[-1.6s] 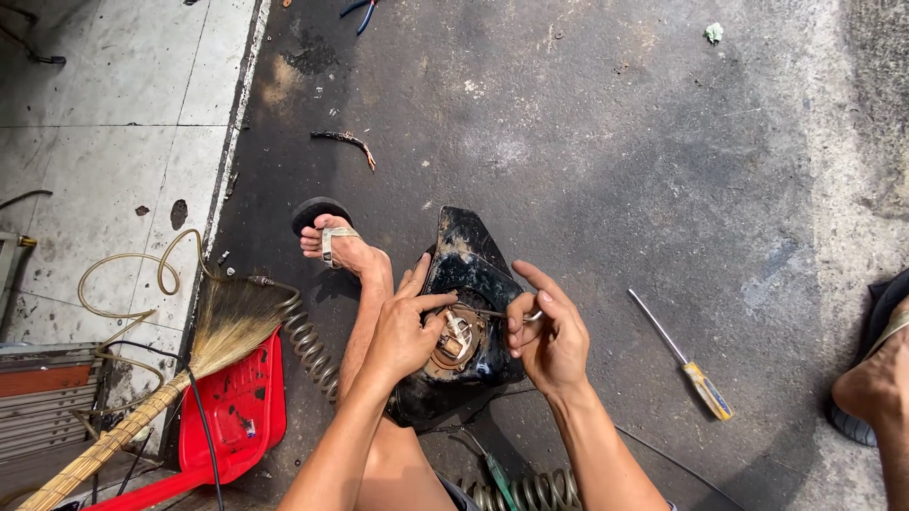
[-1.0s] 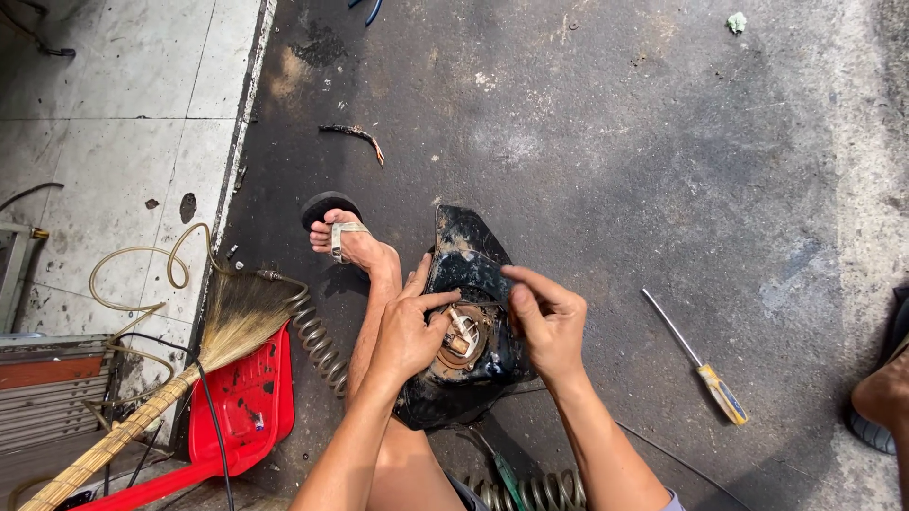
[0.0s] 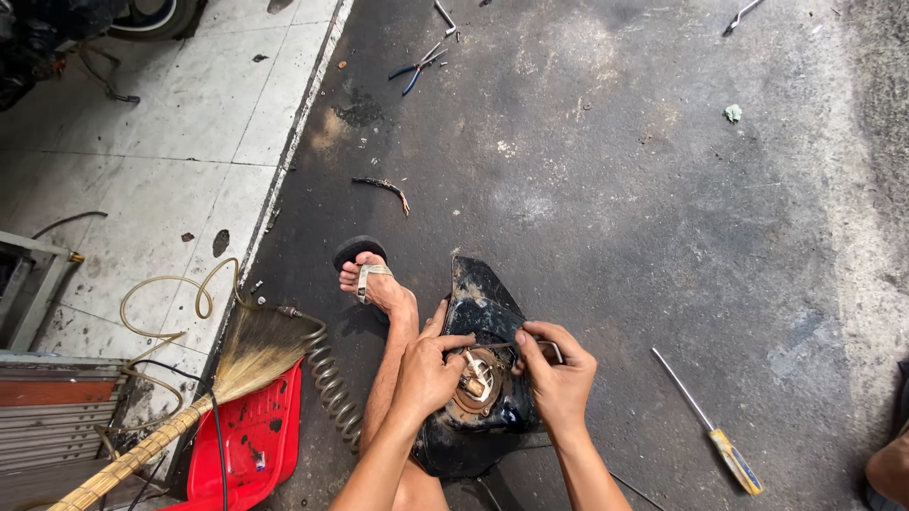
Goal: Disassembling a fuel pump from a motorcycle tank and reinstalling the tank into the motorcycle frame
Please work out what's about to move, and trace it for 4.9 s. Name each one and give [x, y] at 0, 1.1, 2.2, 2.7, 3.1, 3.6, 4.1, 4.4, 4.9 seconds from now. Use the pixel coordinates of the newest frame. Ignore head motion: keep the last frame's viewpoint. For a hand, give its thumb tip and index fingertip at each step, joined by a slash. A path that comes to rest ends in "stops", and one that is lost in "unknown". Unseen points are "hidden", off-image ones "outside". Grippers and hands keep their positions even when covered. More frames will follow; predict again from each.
thin L-shaped metal pick: [514, 345] [528, 368] [543, 362] [533, 365] [531, 359] [538, 364] [542, 358] [538, 365] [535, 364]
right hand: [522, 339]/[527, 325] [545, 360]/[535, 364] [591, 356]/[584, 362] [565, 354]/[559, 368] [578, 363]/[561, 346] [579, 346]/[561, 320] [607, 356]/[574, 341] [570, 348]/[556, 337] [571, 371]/[562, 346]

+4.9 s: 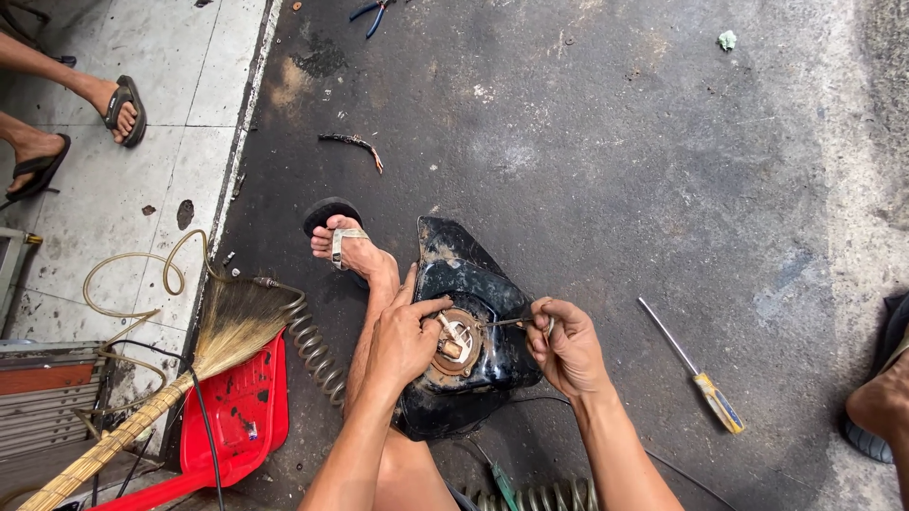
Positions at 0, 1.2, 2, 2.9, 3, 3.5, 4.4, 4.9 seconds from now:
thin L-shaped metal pick: [516, 322] [516, 324] [516, 325] [515, 324] [517, 321] [527, 326] [490, 329] [487, 330]
right hand: [553, 327]/[544, 302] [545, 302]/[531, 301] [538, 331]/[534, 320] [551, 355]/[541, 334] [556, 350]/[543, 331] [551, 322]/[542, 312] [492, 333]/[490, 325] [490, 329]/[485, 324]

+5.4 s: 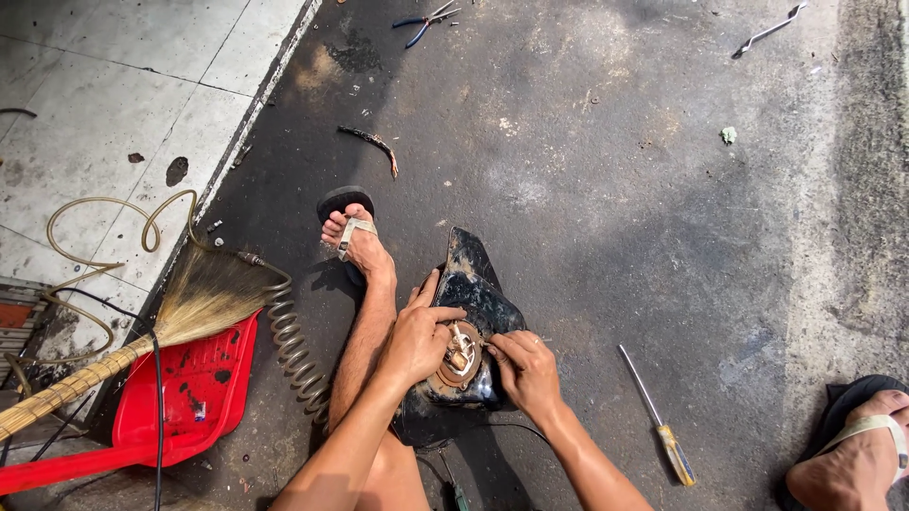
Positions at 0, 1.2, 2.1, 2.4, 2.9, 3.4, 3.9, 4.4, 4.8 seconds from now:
thin L-shaped metal pick: [494, 345] hidden hidden [453, 459] [467, 468] [476, 447] [484, 426] [491, 406] hidden
left hand: [438, 330]/[464, 313] [443, 333]/[465, 319] [450, 344]/[473, 319] [443, 340]/[459, 316] [460, 355]/[474, 329] [464, 357]/[477, 333] [461, 359]/[475, 332] [453, 350]/[472, 330] [462, 356]/[476, 329]
right hand: [493, 344]/[489, 341] [479, 394]/[480, 386] [485, 396]/[475, 412] [486, 387]/[474, 398] [497, 408]/[485, 430] [494, 414]/[495, 417] [489, 417]/[489, 406] [492, 408]/[484, 404] [447, 431]/[441, 420]

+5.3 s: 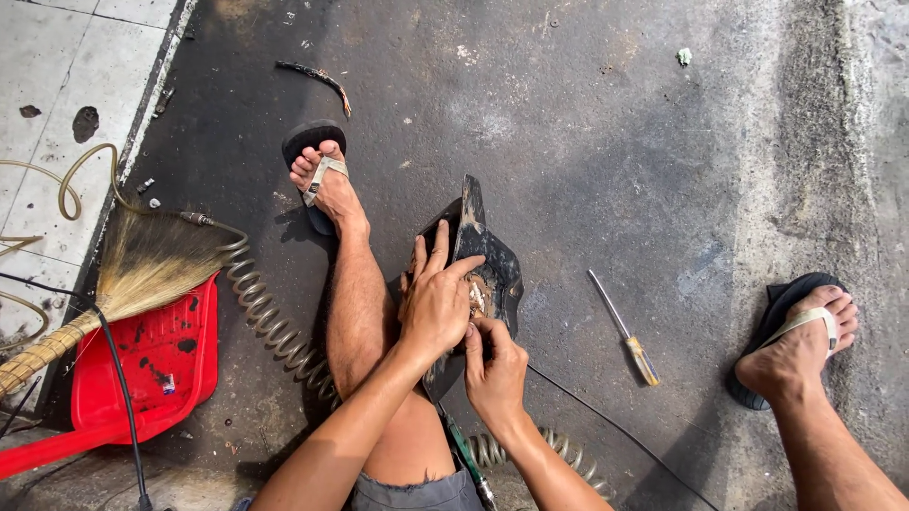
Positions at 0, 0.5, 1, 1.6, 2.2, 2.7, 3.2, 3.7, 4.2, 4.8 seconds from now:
black motorcycle fuel tank: [463, 288] [462, 289] [458, 289] [464, 287] [463, 296] [456, 295] [455, 291] [454, 290] [481, 284] [504, 314]
thin L-shaped metal pick: hidden hidden hidden hidden hidden [508, 254] [494, 228] [502, 238] [555, 271] [570, 312]
left hand: [460, 285]/[478, 263] [454, 286]/[473, 263] [454, 285]/[472, 264] [464, 289]/[483, 267] [457, 297]/[477, 283] [446, 298]/[463, 291] [444, 297]/[458, 291] [443, 296]/[459, 287] [482, 306]/[497, 288] [524, 315]/[541, 267]
right hand: [469, 332]/[470, 327] [467, 330]/[470, 332] [466, 330]/[465, 324] [479, 328]/[471, 348] [493, 290]/[486, 285] [485, 289]/[475, 283] [489, 273]/[482, 277] [472, 285]/[473, 275] [527, 290]/[531, 288] [764, 471]/[779, 424]

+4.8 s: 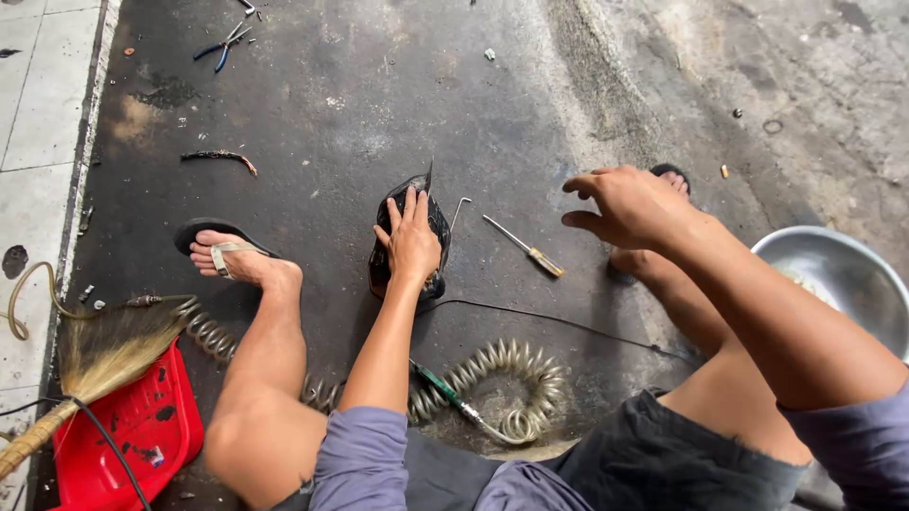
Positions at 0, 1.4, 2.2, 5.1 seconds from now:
black motorcycle fuel tank: [412, 241] [394, 188] outside outside
thin L-shaped metal pick: [456, 220] [479, 225] hidden hidden
left hand: [426, 235]/[423, 197] [408, 192]/[390, 165] outside unknown
right hand: [569, 222]/[571, 199] [494, 243]/[488, 245] [285, 117]/[305, 136] outside

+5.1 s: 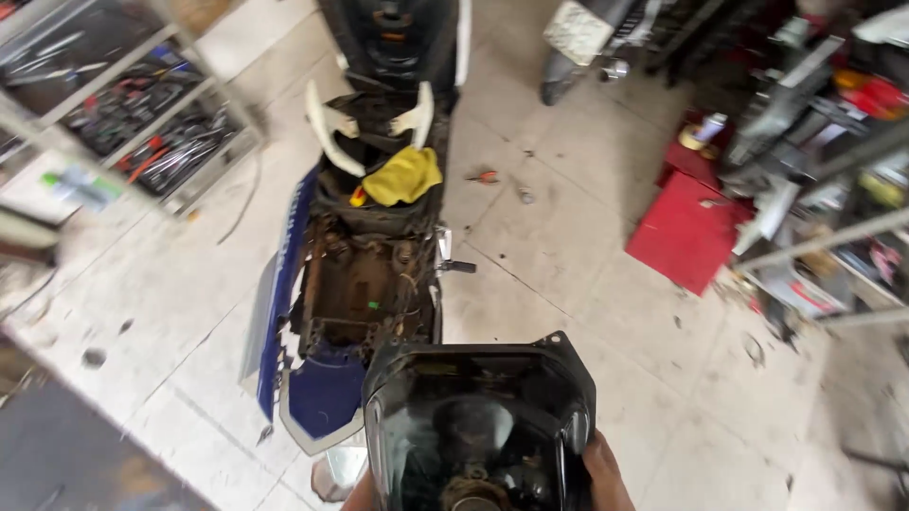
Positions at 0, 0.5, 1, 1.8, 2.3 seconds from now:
black motorcycle fuel tank: [480, 440] [435, 396] [399, 349] [377, 308] [390, 318]
right hand: [598, 436]/[568, 421] [517, 301]/[482, 322] [469, 279]/[470, 300] [446, 264]/[441, 282] [471, 300]/[459, 314]

